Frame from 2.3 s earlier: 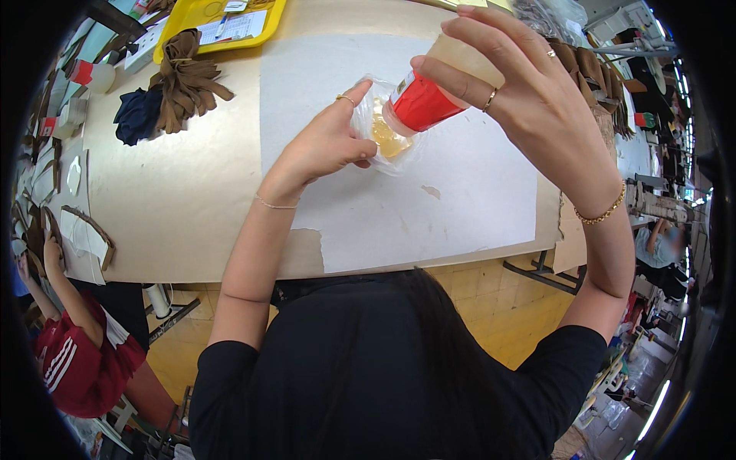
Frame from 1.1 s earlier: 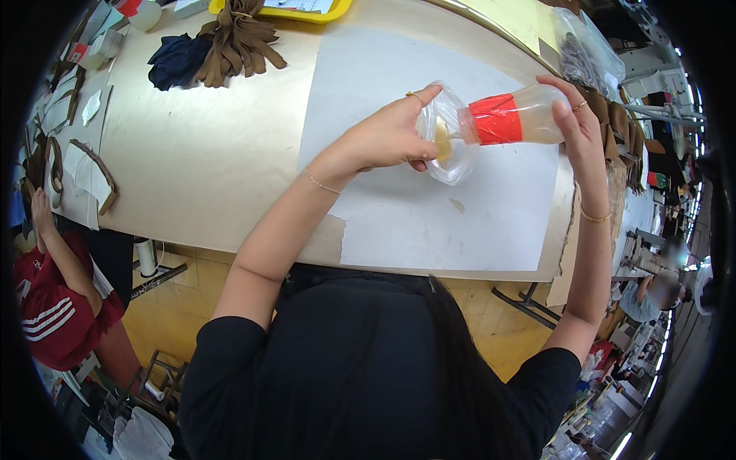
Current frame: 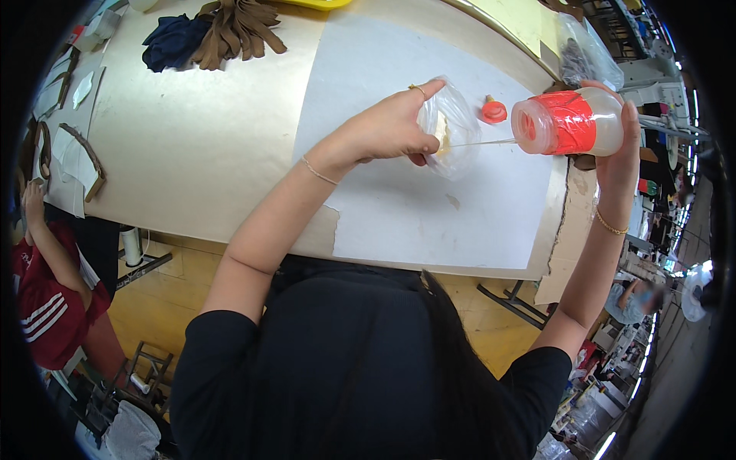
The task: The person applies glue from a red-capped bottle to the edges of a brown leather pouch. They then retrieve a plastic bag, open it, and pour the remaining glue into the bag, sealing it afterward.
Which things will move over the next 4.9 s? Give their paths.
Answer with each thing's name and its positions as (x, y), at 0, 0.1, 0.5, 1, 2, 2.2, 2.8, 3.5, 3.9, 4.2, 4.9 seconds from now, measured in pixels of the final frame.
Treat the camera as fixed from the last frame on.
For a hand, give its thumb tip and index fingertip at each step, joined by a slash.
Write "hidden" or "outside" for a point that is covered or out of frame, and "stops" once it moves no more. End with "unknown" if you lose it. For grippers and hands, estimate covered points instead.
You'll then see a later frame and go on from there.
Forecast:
translucent glue bottle with red tape: (572, 123) (575, 125) (592, 121) (556, 127) (542, 148) (539, 149) (488, 117) (493, 118) (495, 121) (500, 123) (519, 126)
clear plastic bag: (449, 131) (449, 131) (449, 130) (437, 132) (428, 147) (428, 148) (438, 146) (444, 142) (446, 149) (439, 147) (438, 137)
left hand: (433, 148)/(442, 87) (433, 148)/(441, 87) (432, 147)/(440, 88) (415, 153)/(428, 93) (407, 172)/(412, 102) (408, 174)/(413, 105) (432, 163)/(428, 95) (441, 156)/(438, 94) (439, 161)/(444, 103) (438, 160)/(443, 105) (419, 151)/(433, 98)
right hand: (627, 100)/(586, 83) (632, 101)/(591, 83) (652, 106)/(623, 76) (589, 145)/(610, 78) (532, 179)/(558, 95) (530, 179)/(556, 96) (489, 148)/(509, 81) (496, 153)/(511, 86) (501, 167)/(520, 83) (502, 160)/(524, 81) (530, 153)/(549, 95)

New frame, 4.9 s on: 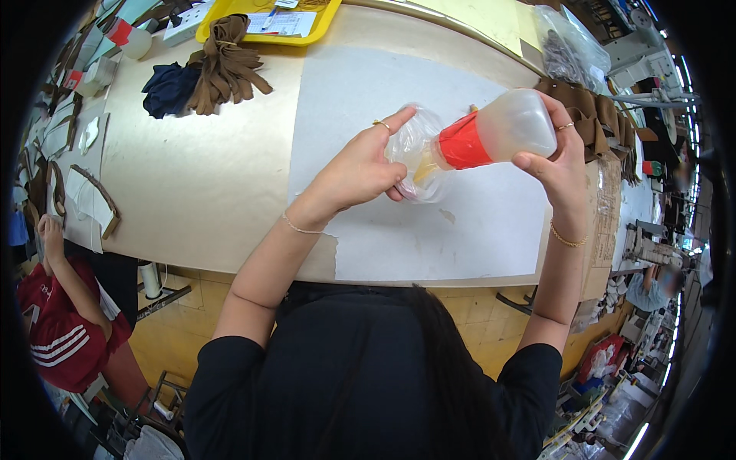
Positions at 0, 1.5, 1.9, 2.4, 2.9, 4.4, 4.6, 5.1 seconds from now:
translucent glue bottle with red tape: (495, 132) (503, 122) (509, 122) (509, 123) (507, 122) (498, 112) (495, 112) (476, 121)
clear plastic bag: (419, 156) (410, 150) (409, 151) (408, 154) (406, 157) (405, 148) (403, 148) (399, 151)
left hand: (399, 172)/(411, 117) (389, 168)/(398, 110) (388, 170)/(396, 112) (386, 176)/(394, 118) (385, 179)/(392, 119) (384, 168)/(389, 110) (383, 167)/(388, 109) (377, 170)/(383, 109)
right hand: (507, 157)/(523, 94) (516, 154)/(541, 68) (520, 153)/(548, 68) (522, 152)/(547, 68) (520, 151)/(543, 66) (507, 149)/(529, 58) (511, 163)/(529, 60) (488, 166)/(505, 67)

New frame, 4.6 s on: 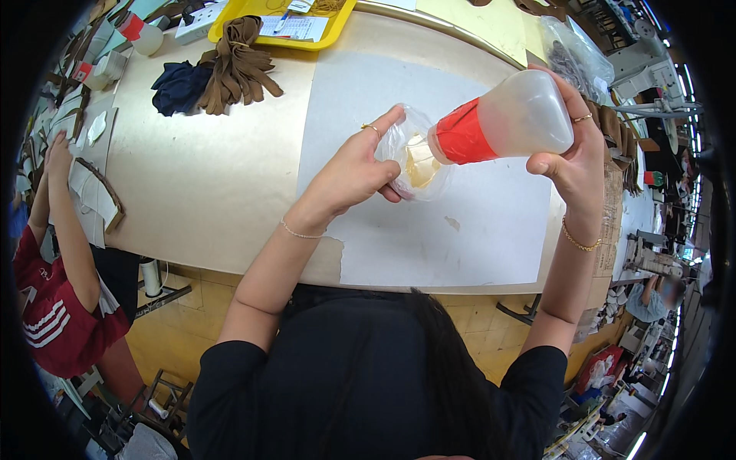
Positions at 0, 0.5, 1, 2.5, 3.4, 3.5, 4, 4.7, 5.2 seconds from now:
translucent glue bottle with red tape: (503, 121) (484, 130) (481, 129) (493, 120) (496, 125) (496, 125) (495, 125) (496, 136) (492, 134)
clear plastic bag: (412, 154) (407, 157) (407, 156) (411, 153) (416, 157) (416, 159) (416, 164) (415, 174) (415, 171)
left hand: (392, 173)/(397, 116) (386, 175)/(392, 115) (387, 173)/(392, 115) (392, 172)/(397, 110) (397, 178)/(403, 114) (397, 181)/(403, 117) (396, 188)/(404, 122) (394, 199)/(403, 131) (393, 199)/(404, 129)
right hand: (517, 170)/(535, 71) (495, 172)/(513, 78) (508, 166)/(530, 75) (537, 132)/(509, 88) (549, 136)/(507, 81) (549, 138)/(507, 79) (557, 147)/(504, 78) (561, 159)/(499, 84) (555, 155)/(498, 84)

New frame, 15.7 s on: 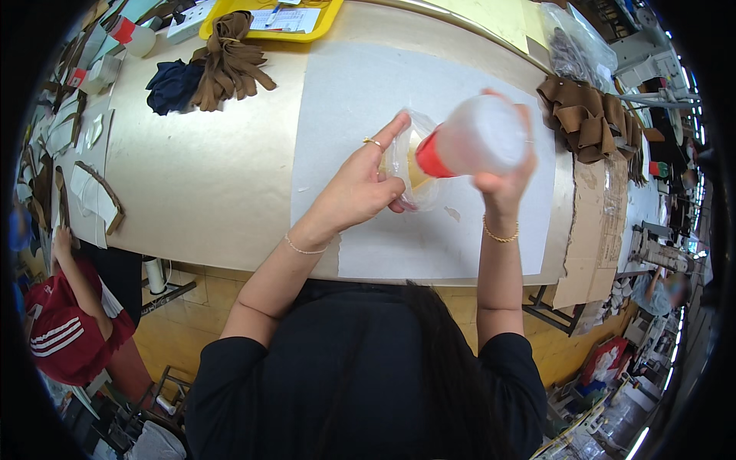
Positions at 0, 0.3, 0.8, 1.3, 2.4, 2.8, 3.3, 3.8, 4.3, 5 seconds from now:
translucent glue bottle with red tape: (474, 139) (466, 141) (523, 137) (549, 133) (504, 141) (529, 154) (528, 144) (542, 143) (564, 150) (540, 160)
clear plastic bag: (412, 161) (407, 160) (425, 155) (440, 158) (439, 161) (442, 161) (449, 162) (453, 164) stops
left hand: (397, 189)/(403, 120) (395, 188)/(400, 121) (400, 188)/(408, 119) (409, 188)/(417, 119) (422, 190)/(428, 118) (425, 188)/(429, 115) (423, 192)/(434, 118) (426, 192)/(435, 116) unknown
right hand: (472, 193)/(500, 95) (452, 187)/(487, 100) (587, 187)/(553, 91) (628, 199)/(591, 82) (474, 184)/(532, 103) (555, 213)/(559, 112) (584, 180)/(555, 106) (605, 181)/(569, 104) (636, 213)/(599, 103) (582, 224)/(572, 108)

